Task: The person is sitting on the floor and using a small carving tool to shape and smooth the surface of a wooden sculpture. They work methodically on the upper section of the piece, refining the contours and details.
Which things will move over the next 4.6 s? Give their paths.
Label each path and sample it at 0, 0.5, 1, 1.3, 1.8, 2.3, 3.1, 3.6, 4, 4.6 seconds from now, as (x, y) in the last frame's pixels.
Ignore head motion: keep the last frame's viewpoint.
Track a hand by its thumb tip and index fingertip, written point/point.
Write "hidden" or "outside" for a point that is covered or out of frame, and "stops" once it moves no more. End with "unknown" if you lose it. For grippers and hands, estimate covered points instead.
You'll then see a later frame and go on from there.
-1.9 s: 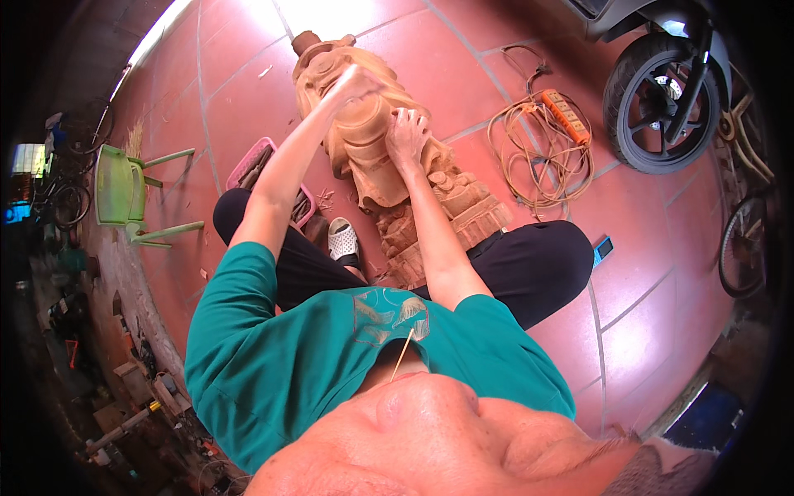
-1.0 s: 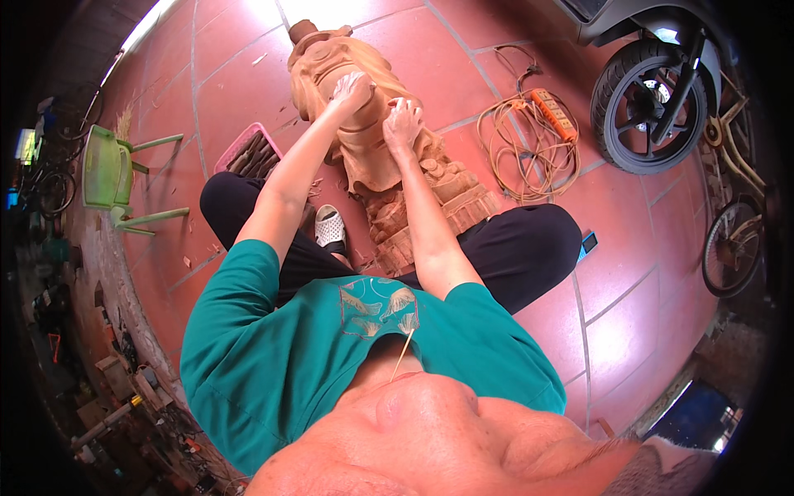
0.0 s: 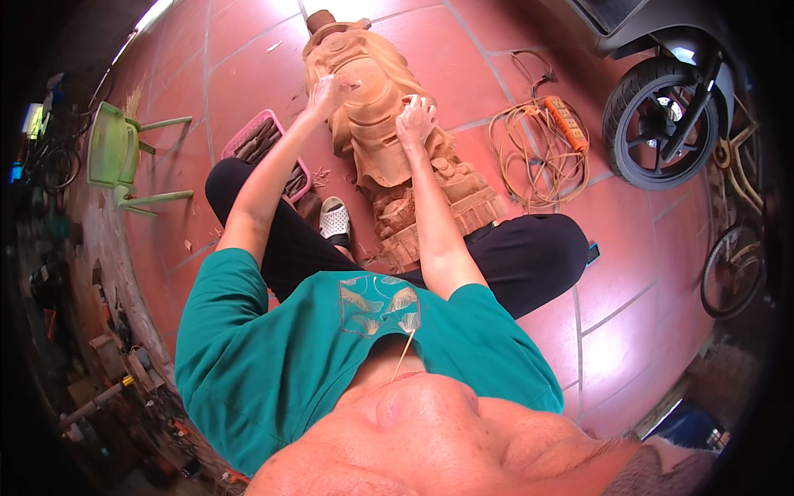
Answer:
small carving scraper: (350, 86) (360, 79) (364, 78) (360, 76) (358, 66) (364, 61) (385, 85) (383, 86) (354, 60) (338, 72)
left hand: (351, 85)/(352, 84) (354, 78)/(366, 73) (357, 79)/(367, 72) (355, 77)/(364, 72) (353, 71)/(360, 65) (360, 57)/(365, 56) (381, 88)/(380, 86) (376, 86)/(382, 83) (354, 67)/(360, 62) (338, 70)/(342, 63)

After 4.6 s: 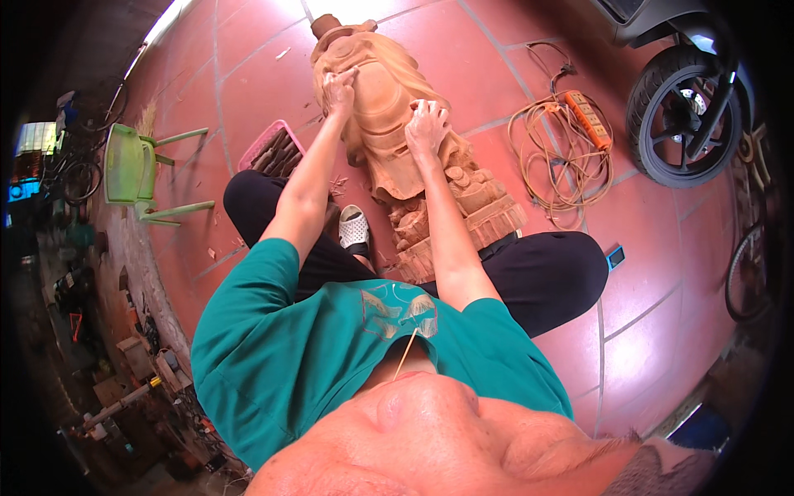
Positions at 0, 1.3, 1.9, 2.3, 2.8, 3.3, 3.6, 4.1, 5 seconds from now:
small carving scraper: (351, 77) (356, 99) (361, 103) (364, 107) (367, 111) (369, 111) (370, 111) (372, 111) (385, 110)
left hand: (350, 75)/(354, 68) (355, 96)/(355, 96) (351, 97)/(349, 96) (352, 97)/(348, 97) (370, 111)/(373, 107) (356, 109)/(353, 110) (356, 101)/(353, 102) (368, 110)/(366, 111) (384, 106)/(384, 107)

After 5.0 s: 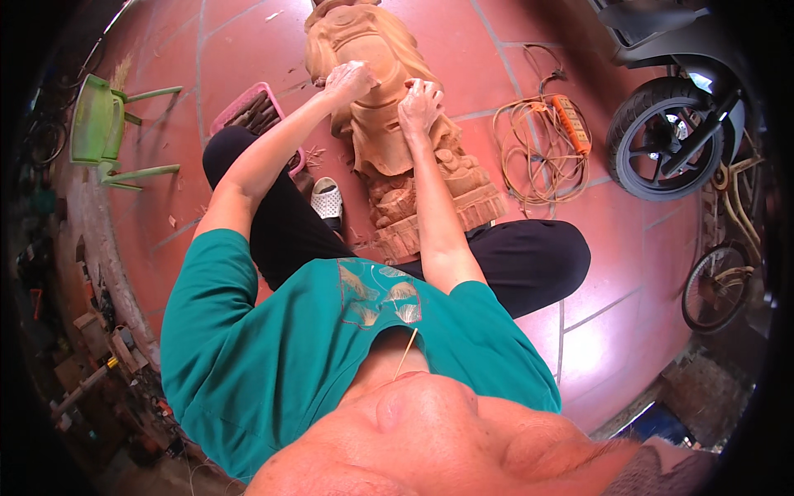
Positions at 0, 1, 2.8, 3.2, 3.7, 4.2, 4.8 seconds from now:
small carving scraper: (371, 84) (387, 70) (375, 86) (389, 68) (375, 94) (388, 70) (396, 74)
left hand: (371, 80)/(370, 81) (389, 66)/(388, 68) (372, 85)/(374, 85) (391, 64)/(390, 64) (379, 92)/(378, 90) (395, 68)/(394, 68) (400, 72)/(398, 71)
right hand: (411, 89)/(409, 84) (409, 91)/(407, 84) (420, 94)/(418, 85) (419, 93)/(417, 81) (429, 93)/(426, 85) (423, 91)/(419, 85) (421, 92)/(419, 86)

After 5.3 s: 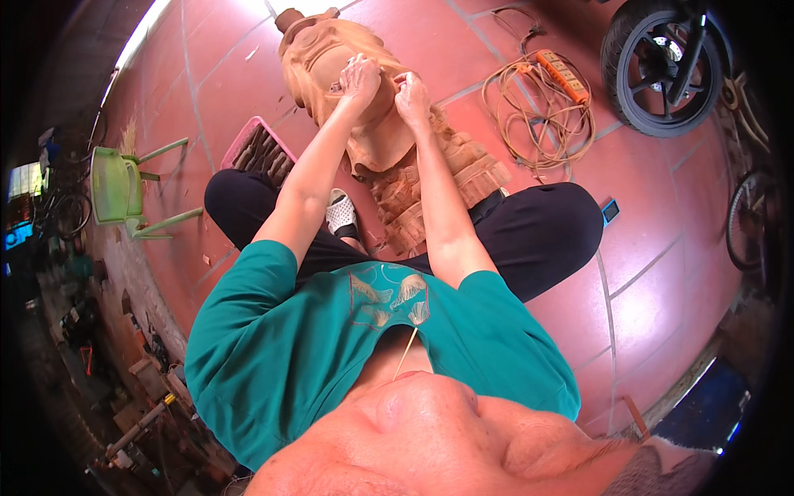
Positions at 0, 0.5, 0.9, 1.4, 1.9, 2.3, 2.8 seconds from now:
small carving scraper: (375, 74) (375, 79) (366, 100) (374, 88) (369, 72) (373, 87) (371, 93)
left hand: (374, 68)/(374, 70) (374, 74)/(373, 75) (365, 96)/(367, 95) (371, 85)/(371, 85) (368, 68)/(365, 70) (372, 73)/(368, 75) (372, 86)/(366, 86)
right hand: (404, 88)/(398, 79) (403, 87)/(397, 80) (405, 87)/(399, 80) (405, 86)/(401, 78) (412, 87)/(406, 80) (417, 95)/(412, 88) (413, 91)/(412, 88)

